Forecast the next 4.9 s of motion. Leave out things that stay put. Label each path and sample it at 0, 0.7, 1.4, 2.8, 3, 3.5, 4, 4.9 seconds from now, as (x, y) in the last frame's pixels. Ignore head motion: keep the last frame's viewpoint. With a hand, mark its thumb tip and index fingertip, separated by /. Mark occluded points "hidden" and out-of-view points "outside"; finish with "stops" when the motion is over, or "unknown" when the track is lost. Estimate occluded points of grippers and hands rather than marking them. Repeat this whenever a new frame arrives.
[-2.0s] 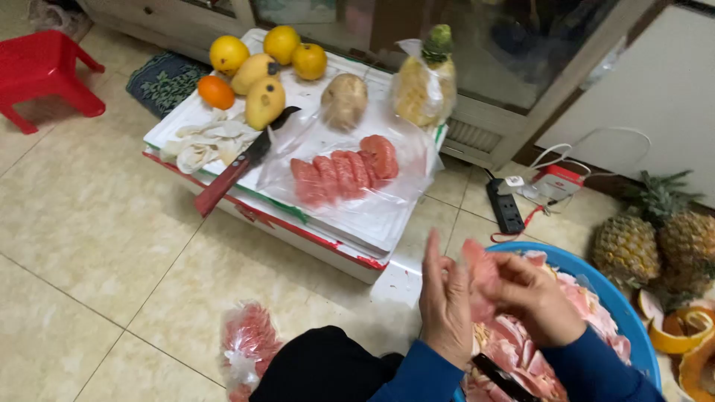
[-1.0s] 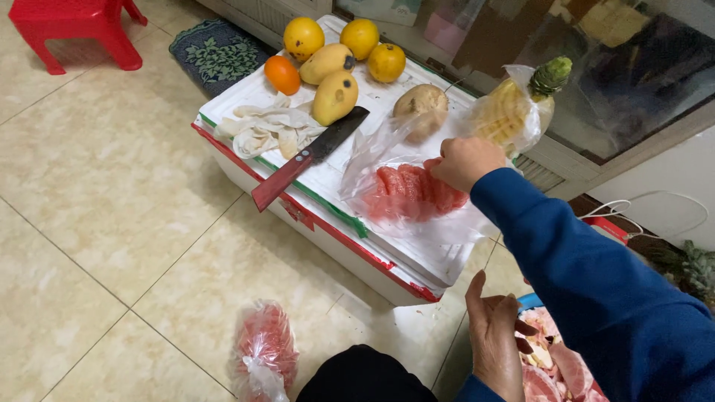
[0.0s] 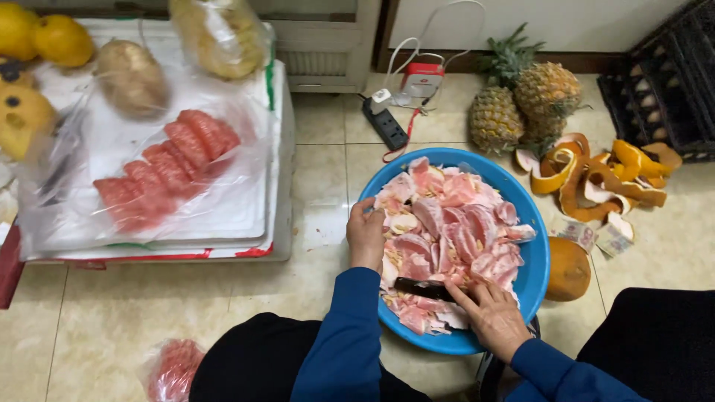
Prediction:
pink pomelo segment with seeds: hidden hidden (410, 218) (386, 213) (397, 212) (419, 215) (407, 229) (424, 259)
small dark knife with brown handle: (445, 291) (465, 303) (569, 336) (500, 325) (495, 306) (498, 276) (519, 291) (513, 269)
left hand: (379, 211)/(376, 200) (408, 248)/(413, 240) (402, 228)/(390, 218) (364, 184)/(379, 193) (376, 186)/(389, 192) (404, 193)/(415, 202) (396, 201)/(405, 190) (416, 215)/(428, 224)
right hand: (469, 312)/(449, 281) (475, 312)/(450, 286) (513, 331)/(486, 270) (455, 303)/(442, 243) (450, 297)/(440, 242) (456, 279)/(436, 238) (473, 297)/(464, 233) (453, 273)/(444, 218)

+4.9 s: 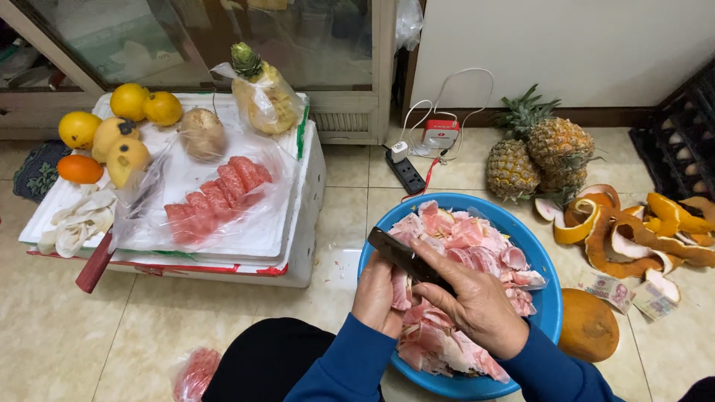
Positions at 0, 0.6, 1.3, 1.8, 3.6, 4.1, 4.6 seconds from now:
pink pomelo segment with seeds: (400, 279) (396, 278) (400, 284) (410, 278) hidden hidden (427, 282)
small dark knife with brown handle: (418, 266) (443, 282) (415, 273) (449, 229) hidden hidden hidden
left hand: (395, 240)/(406, 249) (393, 243)/(406, 242) (397, 240)/(406, 240) (406, 248)/(418, 241) unknown
right hand: (420, 291)/(417, 244) (448, 310)/(443, 246) (419, 298)/(414, 246) (461, 252)/(444, 225) unknown

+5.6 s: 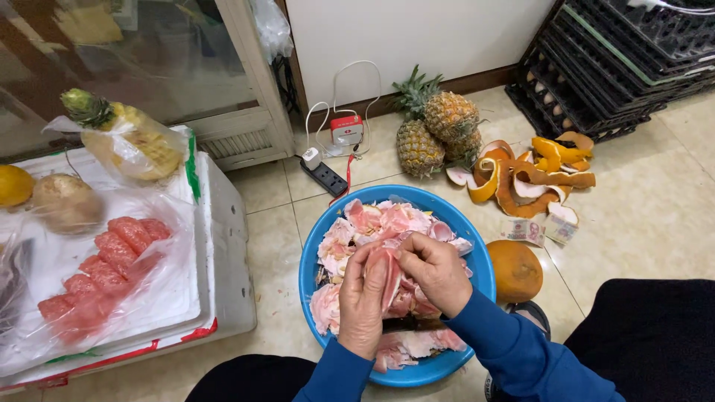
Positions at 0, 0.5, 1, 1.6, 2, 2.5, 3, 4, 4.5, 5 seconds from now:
pink pomelo segment with seeds: (384, 277) (357, 265) (355, 270) (355, 270) (353, 284) (343, 269) (372, 252) (383, 262) stops
left hand: (377, 261)/(378, 246) (333, 256)/(330, 236) (326, 257)/(329, 236) (344, 249)/(342, 234) (348, 259)/(357, 244) (337, 252)/(324, 235) (367, 258)/(350, 242) (383, 267)/(370, 246) (383, 269)/(371, 248) (379, 268)/(375, 239)
right hand: (395, 253)/(404, 264) (373, 285)/(379, 283) (384, 269)/(385, 271) (374, 269)/(386, 269) (407, 212)/(412, 216) (385, 279)/(386, 278) (394, 249)/(390, 222) (405, 235)/(397, 227) (411, 233)/(404, 229) (414, 242)/(413, 241)

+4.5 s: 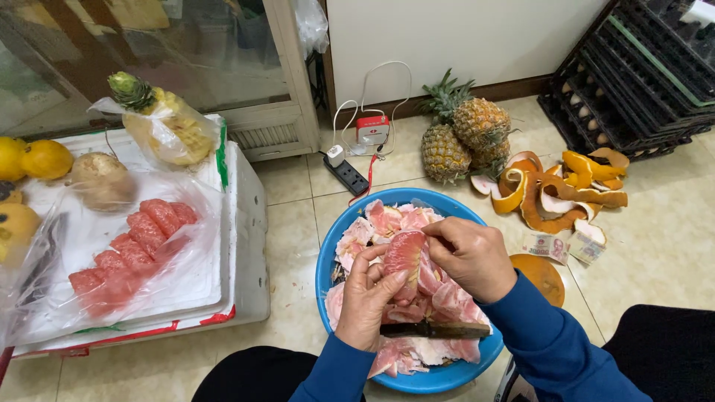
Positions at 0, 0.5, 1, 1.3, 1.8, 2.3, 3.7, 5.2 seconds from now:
pink pomelo segment with seeds: (404, 265) (406, 266) (400, 266) (397, 266) (392, 272) (380, 262) (353, 266) (380, 271)
left hand: (403, 271)/(392, 250) (399, 270)/(397, 240) (422, 280)/(400, 241) (408, 272)/(399, 246) (379, 258)/(389, 241) (373, 250)/(373, 236) (335, 246)/(345, 233) (368, 251)/(372, 238)
right hand: (434, 238)/(427, 233) (437, 247)/(436, 246) (420, 268)/(418, 268) (422, 265)/(417, 267) (413, 252)/(410, 249) (389, 280)/(404, 278) (422, 245)/(425, 248) (395, 261)/(397, 260)

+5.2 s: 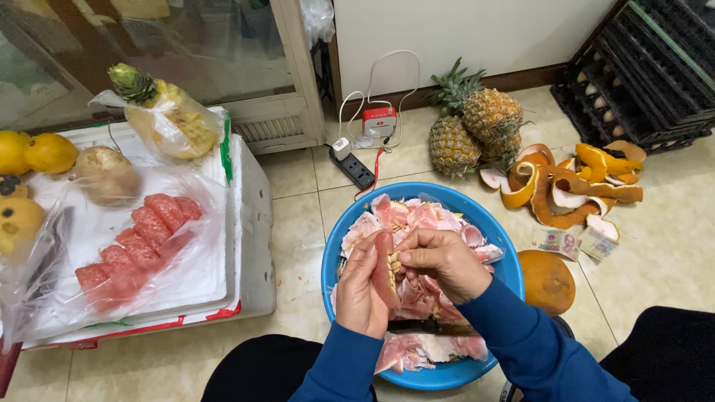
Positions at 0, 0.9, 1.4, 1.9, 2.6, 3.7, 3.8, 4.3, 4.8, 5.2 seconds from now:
pink pomelo segment with seeds: (384, 268) (387, 249) (410, 240) (441, 236) (468, 243) (453, 275) (458, 275) (438, 266) (404, 280) (399, 272)
left hand: (372, 248)/(377, 234) (390, 249)/(381, 225) (417, 241)/(403, 220) (452, 243)/(438, 220) (470, 257)/(466, 238) (442, 267)/(400, 243) (443, 262)/(406, 236) (422, 255)/(397, 223) (396, 265)/(381, 243) (380, 257)/(376, 236)
right hand: (400, 258)/(402, 257) (400, 248)/(409, 244) (422, 239)/(429, 238) (455, 237)/(464, 236) (468, 246)/(483, 252) (466, 260)/(463, 248) (468, 261)/(462, 251) (462, 259)/(468, 259) (416, 279)/(422, 274) (423, 265)/(420, 257)

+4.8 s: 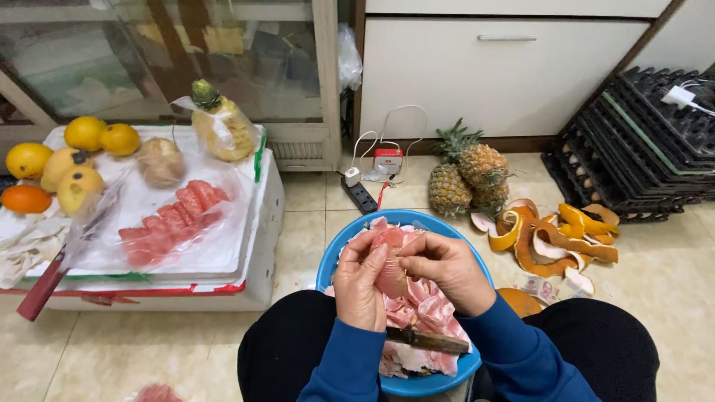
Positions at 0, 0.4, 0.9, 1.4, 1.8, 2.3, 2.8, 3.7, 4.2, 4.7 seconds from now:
pink pomelo segment with seeds: (390, 262) (387, 261) (397, 259) (407, 255) (422, 245) (418, 256) (391, 257) (384, 267) (387, 265) (390, 268)
left hand: (385, 248)/(375, 232) (373, 243)/(372, 229) (389, 239)/(386, 227) (398, 237)/(394, 227) (415, 225)/(410, 214) (405, 236)/(399, 225) (381, 235)/(377, 225) (371, 241)/(367, 233) (375, 243)/(367, 235) (377, 250)/(369, 245)
right hand: (399, 262)/(405, 260) (407, 259)/(406, 254) (409, 264)/(408, 257) (418, 264)/(415, 254) (435, 255)/(429, 243) (430, 266)/(426, 253) (407, 271)/(403, 257) (403, 277)/(398, 264) (397, 279)/(398, 272) (406, 271)/(402, 269)

